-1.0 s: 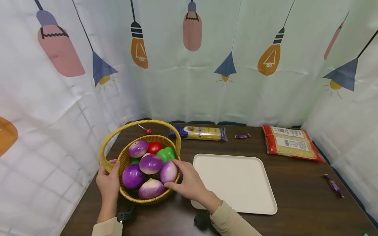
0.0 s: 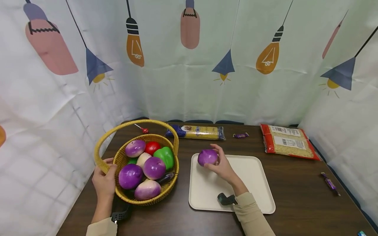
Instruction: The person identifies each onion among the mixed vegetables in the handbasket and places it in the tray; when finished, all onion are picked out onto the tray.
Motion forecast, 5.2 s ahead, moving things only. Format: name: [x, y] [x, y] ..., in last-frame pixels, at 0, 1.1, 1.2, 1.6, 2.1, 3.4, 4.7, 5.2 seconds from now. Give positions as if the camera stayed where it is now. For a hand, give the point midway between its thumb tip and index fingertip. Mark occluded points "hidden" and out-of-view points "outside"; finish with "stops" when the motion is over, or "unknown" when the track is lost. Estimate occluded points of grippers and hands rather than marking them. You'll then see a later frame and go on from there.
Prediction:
purple and white onion: [207, 158] [199, 159] stops
purple and white onion: [154, 168] [154, 168] [154, 168] [154, 168] [149, 170] [228, 161] stops
right hand: [201, 157] [194, 157] [189, 157] [153, 166] [140, 169] [221, 161] [191, 167] [146, 182]

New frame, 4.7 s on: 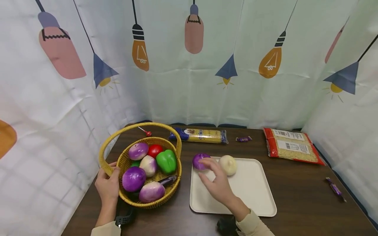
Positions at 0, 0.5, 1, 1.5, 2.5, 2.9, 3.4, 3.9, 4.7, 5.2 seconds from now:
purple and white onion: [152, 192] [152, 192] [150, 191] [155, 184] [248, 163] [255, 167] stops
right hand: [193, 170] [148, 184] [141, 193] [147, 186] [245, 159] [250, 165] [249, 166] [252, 161] [150, 173] [125, 182]

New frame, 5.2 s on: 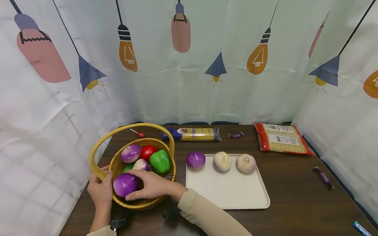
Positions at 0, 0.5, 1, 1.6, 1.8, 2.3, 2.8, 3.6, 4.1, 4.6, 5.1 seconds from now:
deep purple onion: [125, 186] [124, 189] [152, 179] [196, 178] [199, 182] [200, 181] [200, 184] stops
purple and white onion: [141, 166] [141, 166] [141, 166] [141, 166] [141, 166] [141, 166] [141, 166] [139, 170] [137, 172] [137, 176] [149, 171]
right hand: [119, 185] [115, 191] [144, 180] [188, 178] [190, 183] [194, 183] [199, 177] [137, 170] [129, 169] [128, 178] [140, 172]

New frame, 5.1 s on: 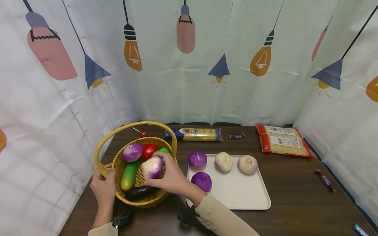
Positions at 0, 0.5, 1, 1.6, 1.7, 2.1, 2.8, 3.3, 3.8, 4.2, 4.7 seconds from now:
purple and white onion: [152, 168] [200, 168] [229, 174] [229, 183] [228, 183] [227, 182] [229, 185] stops
purple and white onion: [133, 152] [133, 152] [133, 152] [133, 152] [133, 152] [133, 152] [133, 152] [133, 152] [133, 152] [131, 153] [125, 161]
right hand: [143, 170] [191, 168] [221, 174] [222, 185] [222, 185] [221, 184] [217, 173] [149, 168] [131, 151] [127, 148] [118, 159]

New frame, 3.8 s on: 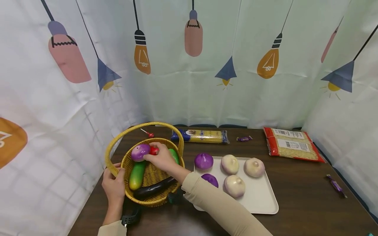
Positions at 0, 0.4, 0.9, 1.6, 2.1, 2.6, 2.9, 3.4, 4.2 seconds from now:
purple and white onion: [141, 153] [139, 153] [133, 161] [152, 160] [197, 166] [232, 165] [250, 168] [263, 178] hidden
right hand: [139, 151] [136, 148] [127, 159] [144, 161] [188, 162] [225, 161] [245, 168] [259, 177] unknown

